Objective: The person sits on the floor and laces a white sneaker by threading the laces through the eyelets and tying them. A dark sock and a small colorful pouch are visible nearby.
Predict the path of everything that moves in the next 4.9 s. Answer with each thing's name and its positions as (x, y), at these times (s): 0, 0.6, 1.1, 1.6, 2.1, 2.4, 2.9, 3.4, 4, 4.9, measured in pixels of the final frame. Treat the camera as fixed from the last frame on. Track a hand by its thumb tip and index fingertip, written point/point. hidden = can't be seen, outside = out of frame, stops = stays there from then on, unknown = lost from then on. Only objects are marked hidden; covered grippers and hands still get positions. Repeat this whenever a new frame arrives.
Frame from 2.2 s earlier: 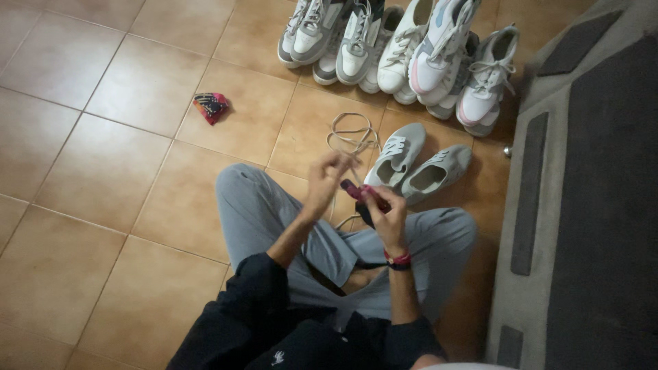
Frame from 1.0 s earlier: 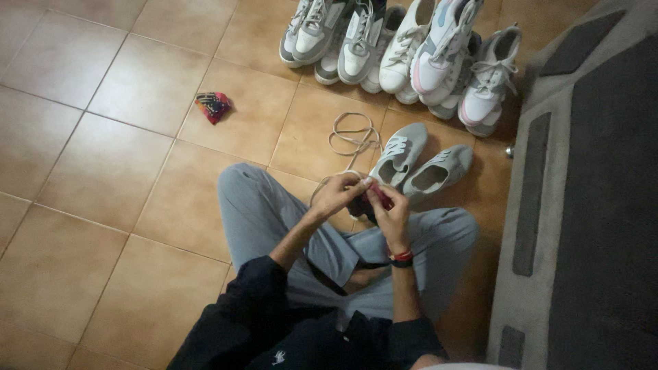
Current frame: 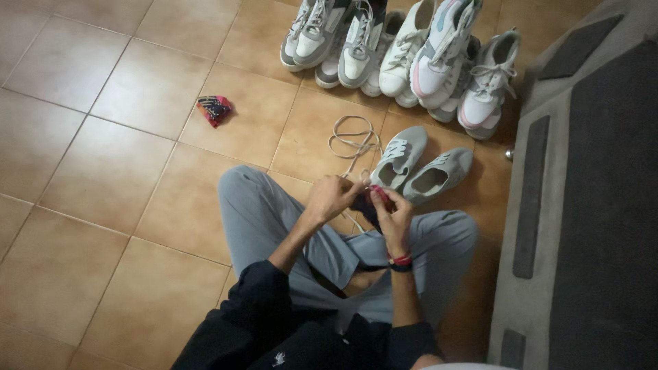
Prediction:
dark sock with pink patches: (368, 205) (362, 211) (368, 208) (363, 207) (366, 212) (363, 207) (379, 211) (347, 161) (303, 148) (303, 148)
white shoelace: (354, 183) (335, 158) (359, 181) (348, 170) (340, 163) (346, 175) (332, 170) (336, 188) (351, 188) (396, 223)
white-grey sneaker: (399, 158) (399, 158) (399, 158) (399, 158) (399, 158) (399, 158) (399, 158) (399, 158) (399, 158) (388, 178)
left hand: (366, 182)/(353, 198) (311, 137)/(319, 138) (361, 174)/(363, 178) (340, 167)/(326, 180) (315, 140)/(318, 140) (355, 175)/(363, 184) (316, 142)/(326, 144) (348, 203)/(349, 202) (358, 193)/(357, 178) (375, 222)/(368, 216)
right hand: (374, 192)/(374, 192) (374, 197)/(376, 194) (366, 194)/(367, 191) (374, 193)/(374, 193) (375, 201)/(376, 198) (372, 193)/(372, 194) (388, 196)/(390, 195) (350, 144)/(351, 135) (359, 199)/(359, 186) (421, 197)/(421, 193)

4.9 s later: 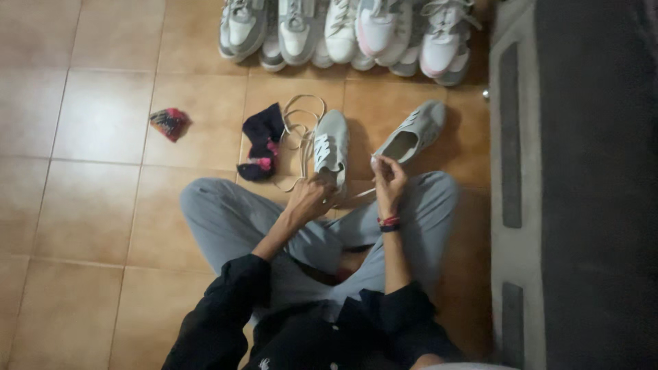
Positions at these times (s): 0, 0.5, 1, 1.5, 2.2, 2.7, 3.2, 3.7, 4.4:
white shoelace: (358, 194) (349, 192) (344, 177) (398, 190) (347, 155) (345, 136) (340, 134) stops
white-grey sneaker: (330, 152) (313, 155) (314, 160) (314, 160) (318, 155) (322, 151) (323, 148) (319, 149) (318, 151)
left hand: (336, 198)/(329, 193) (333, 220)/(333, 199) (277, 170)/(278, 169) (369, 144)/(382, 117) (315, 186)/(319, 182) (332, 136)/(335, 132) (329, 136)/(332, 128) (327, 136)/(330, 128) (327, 135)/(326, 133)
right hand: (377, 162)/(377, 158) (392, 155)/(388, 147) (423, 162)/(428, 145) (480, 165)/(484, 147) (375, 147)/(375, 143) (346, 127)/(349, 127) (341, 126)/(344, 126) (341, 127)/(344, 128) (330, 135)/(346, 113)

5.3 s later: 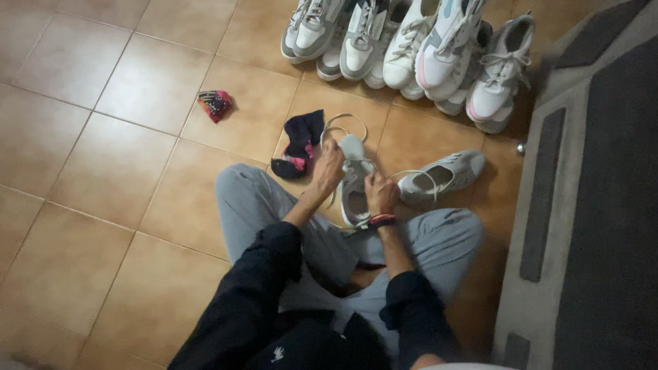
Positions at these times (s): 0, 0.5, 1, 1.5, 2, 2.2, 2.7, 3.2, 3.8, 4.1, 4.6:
white shoelace: (365, 162) (351, 162) (354, 166) (349, 168) (345, 166) (345, 166) (343, 167) (341, 167) (310, 165) (335, 170) (342, 173)
white-grey sneaker: (356, 180) (348, 185) (348, 185) (350, 190) (348, 187) (348, 186) (349, 186) (352, 186) (344, 191) stops
left hand: (334, 164)/(336, 152) (333, 152)/(334, 147) (351, 175)/(345, 159) (343, 173)/(344, 168) (341, 172)/(342, 166) (341, 173)/(343, 165) (342, 172)/(339, 168) (325, 161)/(322, 158) (217, 112)/(213, 113) (244, 108)/(248, 109) (253, 104)/(257, 103)
right hand: (371, 173)/(375, 179) (358, 168)/(363, 152) (360, 161)/(360, 157) (349, 166)/(352, 164) (342, 165)/(345, 163) (340, 164)/(343, 164) (343, 164)/(345, 158) (370, 184)/(375, 180) (356, 187)/(364, 175) (391, 191)/(404, 175) (419, 177)/(425, 152)

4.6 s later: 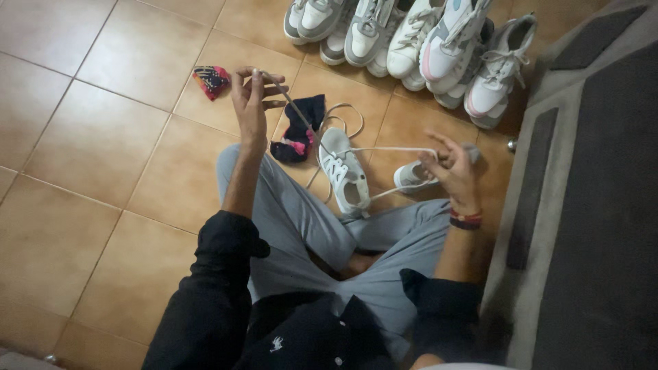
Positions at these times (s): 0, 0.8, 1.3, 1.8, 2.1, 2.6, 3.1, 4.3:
white shoelace: (344, 150) (349, 139) (337, 143) (309, 146) (332, 151) (366, 133) (366, 132) (360, 123)
left hand: (256, 74)/(260, 73) (338, 148)/(335, 130) (311, 144)/(311, 145) (261, 93)/(266, 92) (283, 57)/(297, 59) (360, 75)/(372, 80) (369, 76)/(381, 71) (379, 70)/(390, 48)
right hand: (420, 156)/(426, 133) (358, 130)/(362, 122) (356, 161)/(364, 163) (353, 164)/(366, 159) (399, 137)/(408, 112) (435, 113)/(414, 79) (401, 80)/(406, 64) (392, 58)/(403, 49)

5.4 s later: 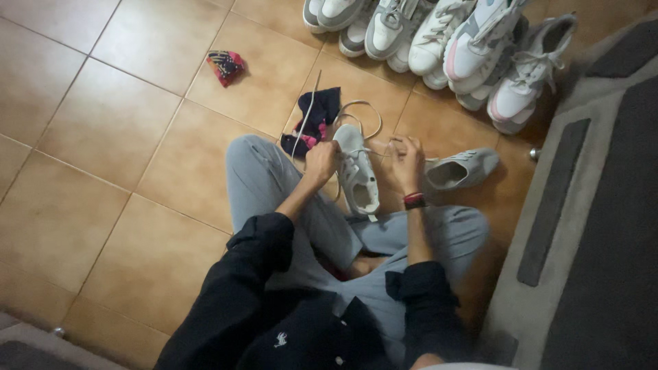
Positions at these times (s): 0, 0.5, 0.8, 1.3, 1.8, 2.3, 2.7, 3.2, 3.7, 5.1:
white shoelace: (355, 151) (367, 159) (371, 158) (375, 144) (358, 133) (343, 139) (335, 138) (401, 175) (406, 167) (371, 149)
white-grey sneaker: (356, 171) (355, 173) (357, 174) (356, 176) (352, 179) (371, 170) (376, 174) (376, 202) (373, 176) (371, 172)
left hand: (339, 154)/(337, 151) (352, 165)/(357, 155) (352, 165)/(360, 154) (368, 151)/(366, 146) (361, 137)/(356, 135) (283, 113)/(283, 113) (258, 105)/(252, 87) (427, 146)/(444, 114) (396, 135)/(393, 128) (366, 150)/(366, 153)
right hand: (390, 143)/(395, 138) (374, 162)/(373, 166) (389, 155)/(389, 154) (393, 157)/(390, 148) (357, 163)/(367, 148) (389, 166)/(393, 154) (394, 162)/(405, 152) (426, 141)/(427, 122) (433, 141)/(434, 136) (377, 152)/(379, 154)

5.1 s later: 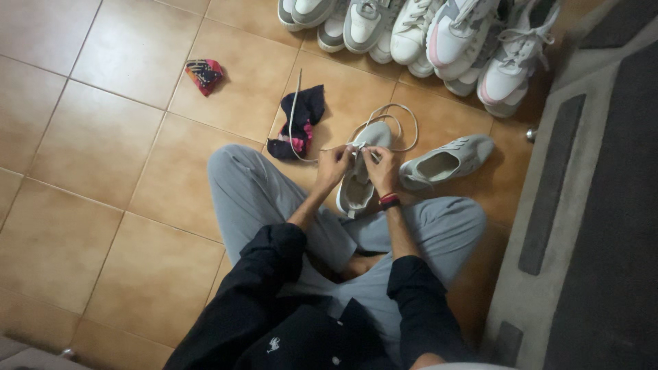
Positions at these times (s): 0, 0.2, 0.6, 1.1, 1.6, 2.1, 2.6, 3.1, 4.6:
white shoelace: (358, 147) (357, 150) (351, 155) (334, 148) (296, 137) (317, 147) (341, 149) (337, 154) (329, 155)
left hand: (353, 149)/(354, 151) (354, 153)/(352, 152) (335, 155)/(334, 152) (285, 133)/(282, 136) (173, 113)/(174, 111) (377, 162)/(377, 152) (355, 146)/(357, 141) (342, 154)/(336, 153) (355, 167)/(357, 163)
right hand: (364, 149)/(367, 151) (360, 151)/(364, 150) (364, 177)/(378, 181) (374, 171)/(379, 174) (376, 169)/(381, 175) (376, 171)/(386, 159) (374, 171)/(384, 156) (379, 167)/(384, 154) (377, 166)/(383, 156)

